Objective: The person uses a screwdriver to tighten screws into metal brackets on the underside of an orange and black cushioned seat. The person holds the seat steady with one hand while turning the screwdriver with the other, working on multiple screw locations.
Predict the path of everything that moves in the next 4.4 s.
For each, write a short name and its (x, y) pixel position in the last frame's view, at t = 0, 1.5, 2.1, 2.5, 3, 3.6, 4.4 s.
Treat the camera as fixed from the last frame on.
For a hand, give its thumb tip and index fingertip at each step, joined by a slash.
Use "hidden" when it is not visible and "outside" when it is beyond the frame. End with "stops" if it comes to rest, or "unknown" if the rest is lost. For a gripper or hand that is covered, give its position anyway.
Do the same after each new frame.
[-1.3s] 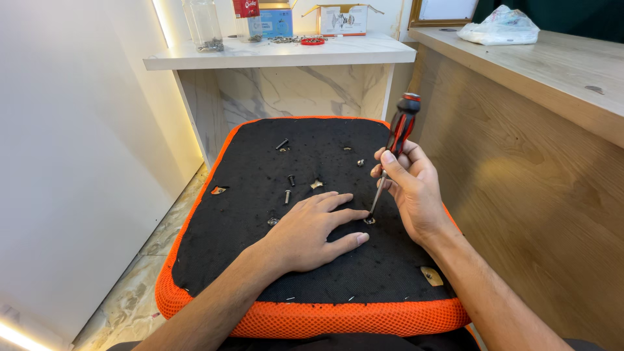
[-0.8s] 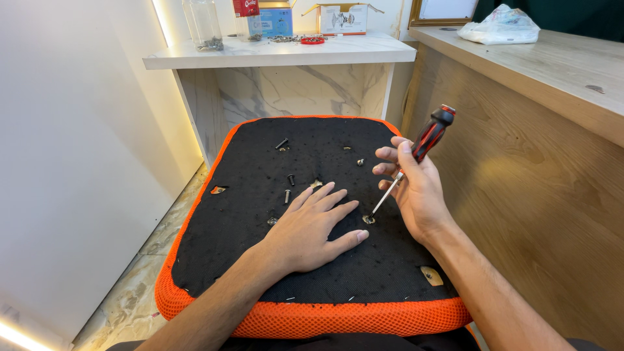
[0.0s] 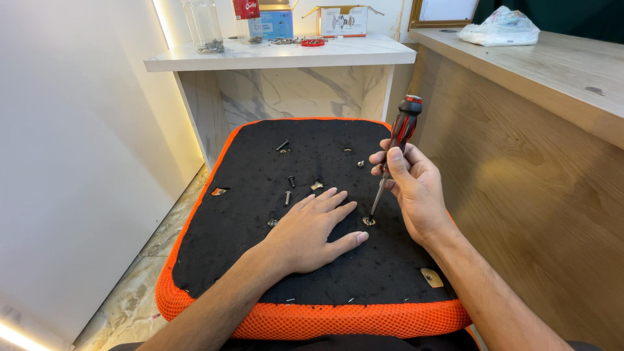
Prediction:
red and black screwdriver: (395, 151) (416, 159) (400, 158) (415, 161) (418, 156) (409, 153) (397, 149)
left hand: (361, 239)/(348, 206) (362, 239)/(352, 208) (363, 239)/(353, 208) (362, 239)/(363, 218) (362, 239)/(366, 221) (362, 240)/(365, 217) (362, 240)/(359, 212)
right hand: (396, 149)/(381, 145) (410, 147)/(397, 143) (410, 148)/(388, 147) (431, 147)/(409, 142) (424, 145)/(410, 135) (392, 151)/(388, 147) (395, 150)/(379, 147)

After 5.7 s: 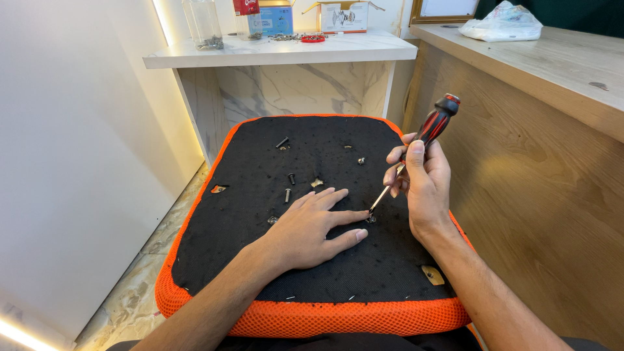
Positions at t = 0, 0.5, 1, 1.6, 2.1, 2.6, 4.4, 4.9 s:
red and black screwdriver: (416, 148) (409, 149) (406, 148) (410, 148) (406, 147) (404, 149) (400, 149) (393, 145)
right hand: (418, 141)/(405, 142) (409, 144)/(392, 141) (413, 144)/(391, 139) (418, 143)/(397, 136) (401, 149)/(396, 137) (399, 148)/(391, 141) (399, 156)/(386, 143) (399, 148)/(381, 134)

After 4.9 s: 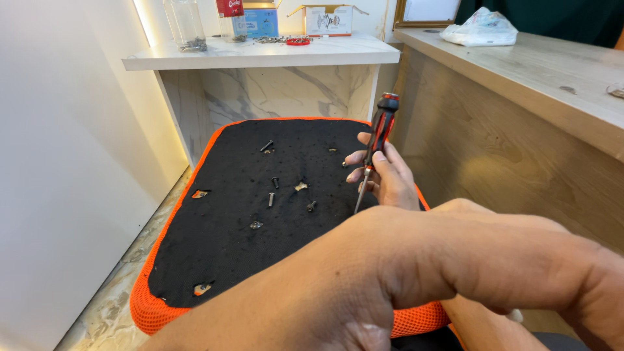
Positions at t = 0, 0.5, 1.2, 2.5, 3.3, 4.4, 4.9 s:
red and black screwdriver: (375, 148) (375, 149) (384, 151) (361, 152) (371, 152) (369, 154) (379, 153)
right hand: (381, 151)/(364, 137) (368, 152)/(364, 143) (380, 151)/(362, 141) (366, 152)/(349, 155) (381, 147)/(358, 142) (377, 149)/(355, 149) (388, 145)/(366, 142)

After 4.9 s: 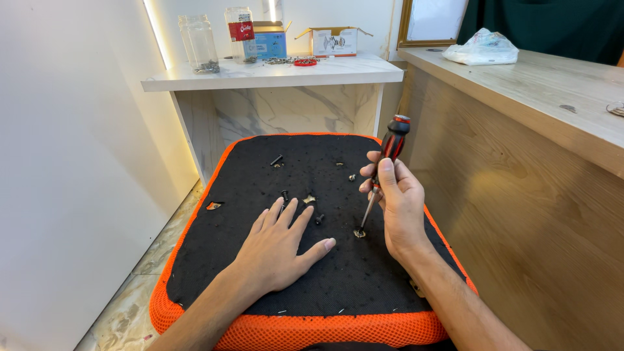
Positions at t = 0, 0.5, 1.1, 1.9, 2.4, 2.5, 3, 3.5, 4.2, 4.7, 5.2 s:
red and black screwdriver: (384, 168) (377, 166) (388, 170) (391, 168) (397, 172) (389, 167) (386, 166) (383, 164) (378, 163) (376, 165) (395, 169)
right hand: (393, 160)/(372, 157) (383, 162)/(368, 160) (375, 166)/(378, 162) (390, 164)/(373, 159) (400, 161)/(385, 160) (398, 161)/(380, 157) (394, 162)/(371, 155) (396, 159)/(368, 156) (375, 162)/(366, 159) (372, 164)/(368, 156) (387, 159)/(373, 157)

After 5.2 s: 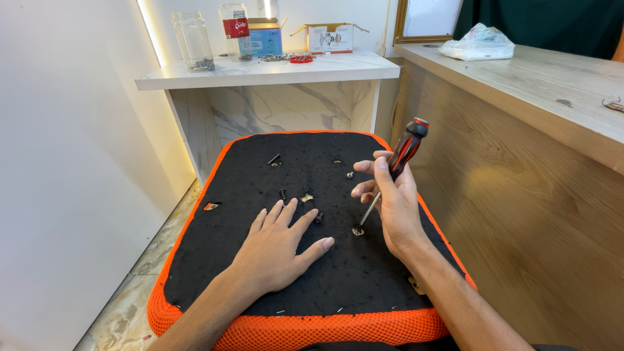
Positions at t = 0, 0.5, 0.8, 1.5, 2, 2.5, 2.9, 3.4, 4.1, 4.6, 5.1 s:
red and black screwdriver: (394, 168) (390, 165) (374, 165) (391, 165) (389, 165) (384, 163) (388, 164) (390, 167) (390, 164) (385, 163) (399, 170)
left hand: (329, 245)/(312, 214) (330, 244)/(313, 213) (332, 245)/(315, 214) (334, 245)/(316, 214) (334, 245)/(317, 215) (334, 245)/(317, 215) (334, 245)/(316, 215) (334, 245)/(316, 215) (320, 236)/(290, 197) (275, 239)/(274, 208) (269, 230)/(275, 210)

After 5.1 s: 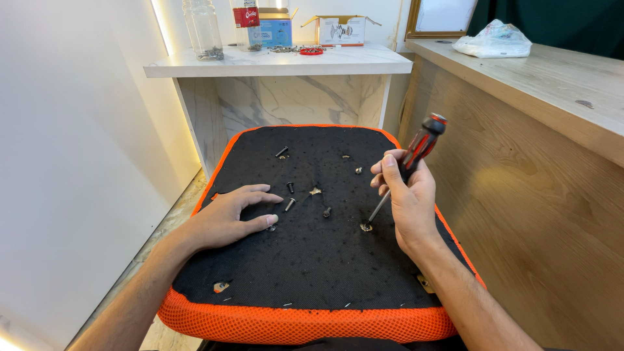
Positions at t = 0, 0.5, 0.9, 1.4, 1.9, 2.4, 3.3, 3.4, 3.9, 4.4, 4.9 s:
red and black screwdriver: (407, 165) (390, 157) (388, 156) (395, 157) (389, 158) (393, 158) (391, 158) (396, 160) (416, 172) (424, 180) (427, 162)
left hand: (272, 221)/(278, 201) (274, 221)/(279, 202) (275, 222)/(281, 203) (274, 221)/(283, 201) (280, 221)/(284, 200) (280, 222)/(284, 200) (280, 222)/(284, 200) (280, 222)/(284, 200) (280, 222)/(284, 200) (280, 222)/(284, 201) (277, 212)/(264, 179)
right hand: (390, 156)/(385, 154) (392, 154)/(381, 151) (396, 155)/(379, 152) (401, 152)/(384, 150) (384, 157)/(378, 153) (389, 154)/(380, 155) (389, 156)/(377, 155) (385, 156)/(380, 158) (401, 163)/(402, 167) (419, 166)/(418, 172) (425, 150)/(415, 152)

